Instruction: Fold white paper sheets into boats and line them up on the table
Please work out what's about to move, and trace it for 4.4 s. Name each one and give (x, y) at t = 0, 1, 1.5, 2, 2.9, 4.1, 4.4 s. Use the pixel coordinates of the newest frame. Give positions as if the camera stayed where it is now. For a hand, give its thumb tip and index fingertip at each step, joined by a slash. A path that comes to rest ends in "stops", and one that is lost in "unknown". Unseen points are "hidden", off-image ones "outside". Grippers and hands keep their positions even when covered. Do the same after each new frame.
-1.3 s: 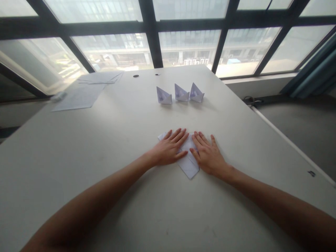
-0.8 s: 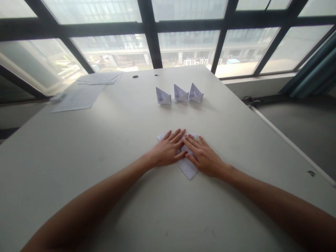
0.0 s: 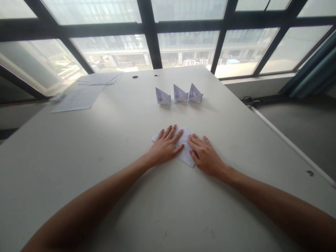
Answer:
left hand: (184, 146)/(183, 131) (184, 144)/(183, 132) (181, 145)/(186, 134) (186, 148)/(188, 134) (186, 148)/(187, 134) (186, 147)/(188, 134) (185, 153)/(187, 136)
right hand: (191, 151)/(186, 141) (192, 146)/(192, 139) (190, 150)/(189, 137) (191, 147)/(194, 133) (190, 152)/(197, 137) (183, 162)/(186, 142) (183, 160)/(185, 142)

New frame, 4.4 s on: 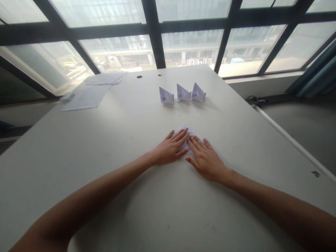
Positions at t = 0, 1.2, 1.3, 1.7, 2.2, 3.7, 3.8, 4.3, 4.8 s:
white paper sheet being folded: (188, 143) (185, 145) (184, 145) (186, 144) (183, 143) stops
left hand: (187, 151)/(189, 134) (174, 143)/(180, 138) (175, 144)/(181, 141) (186, 158)/(187, 141) (186, 159)/(186, 138) (172, 142)/(171, 132) (172, 143)/(173, 132) (172, 143)/(170, 133) (174, 145)/(172, 135)
right hand: (186, 158)/(188, 140) (197, 144)/(192, 140) (197, 145)/(192, 142) (193, 146)/(190, 145) (183, 160)/(186, 142) unknown

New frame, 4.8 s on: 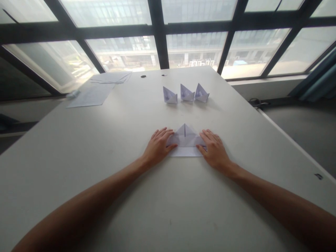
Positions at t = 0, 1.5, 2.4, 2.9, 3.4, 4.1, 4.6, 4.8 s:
white paper sheet being folded: (185, 142) (188, 143) (190, 146) (189, 146) (190, 145) (185, 145) (188, 148) (188, 150)
left hand: (176, 143)/(175, 133) (175, 143)/(177, 132) (188, 154)/(188, 138) (190, 158)/(190, 138) (189, 157)/(189, 138) (178, 144)/(173, 132) (177, 144)/(180, 139) (179, 147)/(180, 139)
right hand: (199, 144)/(199, 133) (200, 144)/(196, 140) (195, 146)/(195, 145) (188, 153)/(190, 137) (193, 146)/(199, 130) (189, 150)/(192, 136) (196, 145)/(192, 141) (197, 145)/(192, 139)

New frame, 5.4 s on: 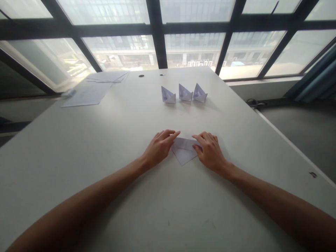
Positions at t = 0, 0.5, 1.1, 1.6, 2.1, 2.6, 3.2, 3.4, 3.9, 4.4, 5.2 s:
white paper sheet being folded: (184, 149) (185, 137) (185, 137) (185, 137) (185, 136) (187, 136) (188, 133) stops
left hand: (173, 141)/(181, 133) (171, 141)/(180, 141) (184, 152)/(186, 139) (174, 143)/(176, 134) (174, 143)/(178, 131) (174, 142)/(179, 130) (172, 140)/(170, 130) (171, 138)/(170, 133) (172, 137)/(170, 137) stops
right hand: (195, 145)/(192, 137) (199, 143)/(192, 142) (190, 149)/(187, 140) (198, 142)/(197, 140) (198, 143)/(195, 133) (199, 140)/(197, 133) (198, 138)/(199, 139) stops

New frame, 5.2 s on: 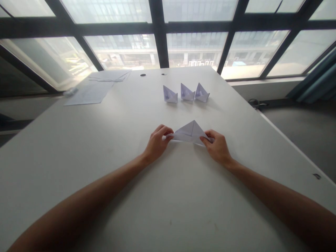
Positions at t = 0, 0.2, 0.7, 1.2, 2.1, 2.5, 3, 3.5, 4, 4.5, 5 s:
white paper sheet being folded: (191, 132) (191, 133) (191, 133) (191, 132) (191, 134) (191, 133) (191, 134) (187, 130) (186, 125) (185, 127) (183, 125)
right hand: (202, 137)/(200, 137) (202, 137)/(201, 137) (202, 137)/(201, 137) (202, 137)/(201, 137) (202, 137)/(201, 137) (201, 137)/(201, 138) (201, 137)/(201, 138) (216, 127)/(208, 126) (210, 129)/(210, 127) (211, 132)/(207, 131) (203, 136)/(204, 132)

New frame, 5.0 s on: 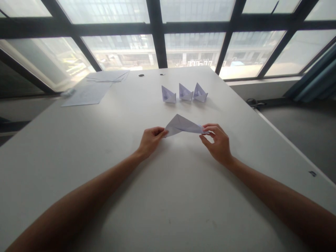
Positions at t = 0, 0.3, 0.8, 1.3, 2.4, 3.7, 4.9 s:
white paper sheet being folded: (181, 125) (184, 125) (186, 127) (186, 127) (187, 138) (186, 142) (186, 136)
left hand: (170, 131)/(169, 133) (171, 132)/(170, 135) (172, 134)/(170, 136) (171, 133)/(171, 135) (169, 141)/(171, 140) (184, 153)/(188, 137) (182, 150)/(177, 133)
right hand: (201, 136)/(202, 132) (203, 133)/(200, 131) (209, 128)/(213, 122) (205, 130)/(205, 131) (206, 137)/(205, 136) (188, 150)/(186, 135) (194, 146)/(193, 139)

